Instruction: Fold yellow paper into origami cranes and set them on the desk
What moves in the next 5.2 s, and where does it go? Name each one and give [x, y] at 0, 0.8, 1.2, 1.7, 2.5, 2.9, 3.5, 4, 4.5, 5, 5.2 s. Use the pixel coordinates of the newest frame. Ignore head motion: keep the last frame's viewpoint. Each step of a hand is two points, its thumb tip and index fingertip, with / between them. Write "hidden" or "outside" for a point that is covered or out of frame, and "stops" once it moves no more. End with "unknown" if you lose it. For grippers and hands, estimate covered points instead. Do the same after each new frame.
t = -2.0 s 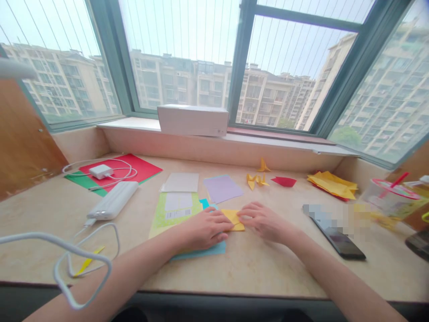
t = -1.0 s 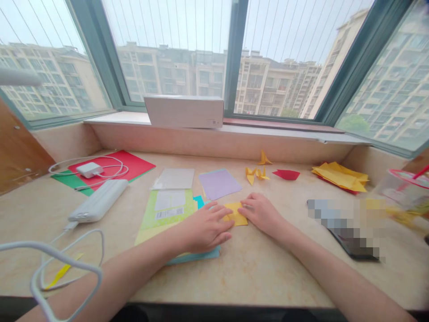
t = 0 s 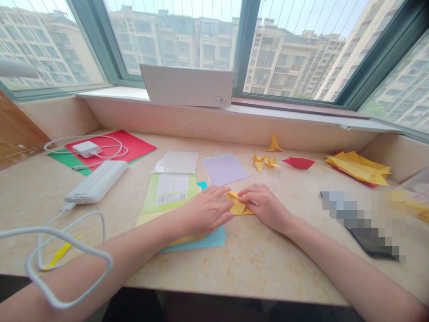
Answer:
left hand: [234, 217]/[235, 207] [235, 222]/[236, 209] [234, 219]/[240, 208] [233, 218]/[242, 208] [240, 220]/[247, 209] [239, 224]/[248, 206] [240, 229]/[250, 214] [240, 220]/[247, 210] [240, 219]/[245, 208] [233, 214]/[239, 204] [232, 214]/[242, 206]
right hand: [243, 202]/[238, 204] [244, 206]/[240, 208] [244, 209]/[239, 210] [256, 208]/[245, 207] [254, 202]/[253, 207] [256, 209]/[242, 208] [260, 211]/[248, 215] [261, 211]/[246, 212] [255, 217]/[249, 214] [249, 215]/[249, 218] [249, 216]/[250, 219]

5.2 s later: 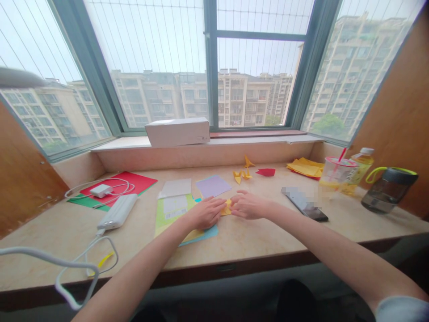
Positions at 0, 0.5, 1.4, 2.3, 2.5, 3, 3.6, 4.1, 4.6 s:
left hand: [221, 215]/[228, 209] [226, 215]/[225, 217] [225, 217]/[228, 214] [219, 217]/[226, 217] [220, 220]/[225, 219] [219, 218]/[227, 217] [221, 219]/[229, 216] [227, 212]/[228, 212] [229, 214]/[229, 216]
right hand: [233, 214]/[235, 218] [234, 216]/[231, 215] [231, 216]/[230, 218] [228, 209]/[227, 208] [228, 207]/[228, 210] [233, 215]/[227, 215] [237, 214]/[235, 218] [235, 212]/[232, 213] [235, 213]/[234, 216]

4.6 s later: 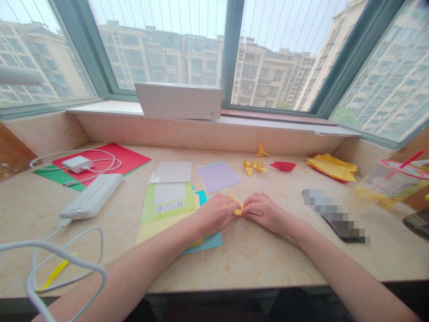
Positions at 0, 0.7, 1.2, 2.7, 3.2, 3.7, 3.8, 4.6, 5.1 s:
left hand: [238, 216]/[237, 217] [231, 223]/[240, 219] [235, 223]/[235, 222] [232, 213]/[234, 220] [234, 215]/[236, 219] [231, 210]/[234, 213] [232, 209]/[235, 210] [240, 206]/[236, 214] [241, 210]/[236, 225]
right hand: [245, 215]/[243, 218] [247, 219]/[240, 220] [241, 218]/[241, 220] [249, 221]/[241, 223] [251, 219]/[245, 225] [240, 212]/[235, 210] [240, 207]/[235, 206] [238, 198]/[236, 202] [238, 206]/[239, 212]

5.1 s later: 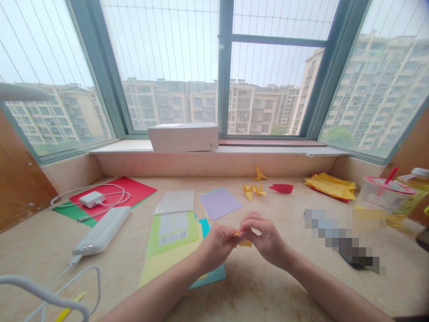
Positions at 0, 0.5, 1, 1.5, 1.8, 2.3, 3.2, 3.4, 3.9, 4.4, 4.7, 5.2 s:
partly folded yellow origami paper: [243, 239] [226, 221] [225, 214] [228, 215] [228, 219] [232, 214] [237, 212] [237, 212] [238, 213] stops
left hand: [243, 236]/[240, 253] [225, 220]/[224, 234] [226, 220]/[231, 209] [230, 218]/[225, 198] [233, 218]/[228, 219] [228, 212]/[233, 219] [228, 215]/[228, 213] [230, 216]/[229, 212] [227, 216]/[229, 213] [229, 217]/[230, 212] [227, 216]/[231, 212] [228, 213]/[230, 215]
right hand: [239, 232]/[241, 238] [222, 218]/[224, 222] [225, 221]/[227, 211] [240, 212]/[239, 199] [237, 211]/[237, 197] [238, 211]/[233, 209] [243, 209]/[237, 206] stops

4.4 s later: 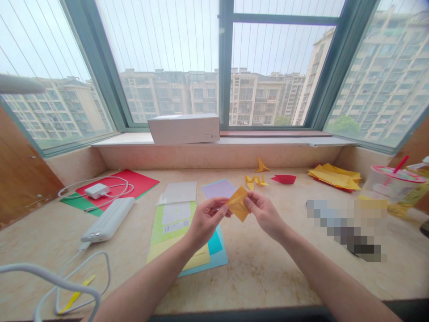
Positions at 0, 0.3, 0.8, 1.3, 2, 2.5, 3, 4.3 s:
partly folded yellow origami paper: [239, 204] [239, 204] [236, 205] [237, 206] [238, 211] [237, 212] [239, 209] [240, 213]
left hand: [230, 207]/[231, 202] [228, 206]/[232, 202] [229, 203]/[231, 205] [234, 208]/[236, 220] [238, 213]/[240, 226] [239, 214]/[238, 227] stops
right hand: [243, 198]/[239, 198] [244, 199]/[237, 197] [243, 201]/[236, 198] [242, 202]/[235, 198] [238, 206]/[235, 213] [234, 214]/[234, 220] [238, 208]/[236, 214] [236, 213]/[231, 218]

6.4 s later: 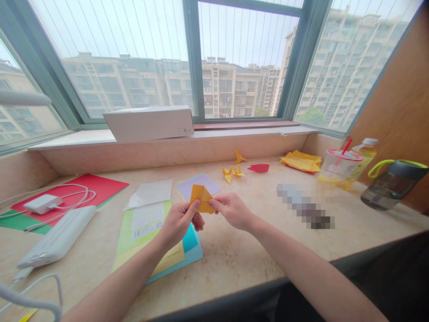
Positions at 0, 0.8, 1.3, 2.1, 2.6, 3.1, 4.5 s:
partly folded yellow origami paper: [202, 199] [207, 202] [208, 198] [207, 201] [205, 204] [206, 200] [208, 213]
left hand: [201, 201]/[202, 223] [204, 204]/[205, 220] [201, 202]/[201, 216] [203, 207]/[199, 224] [203, 208]/[201, 230] [202, 205]/[201, 224] [208, 216]/[206, 235]
right hand: [209, 202]/[213, 215] [212, 198]/[212, 209] [215, 195]/[212, 204] [212, 197]/[211, 208] [210, 200]/[210, 212] [211, 197]/[211, 209] [209, 206]/[214, 220]

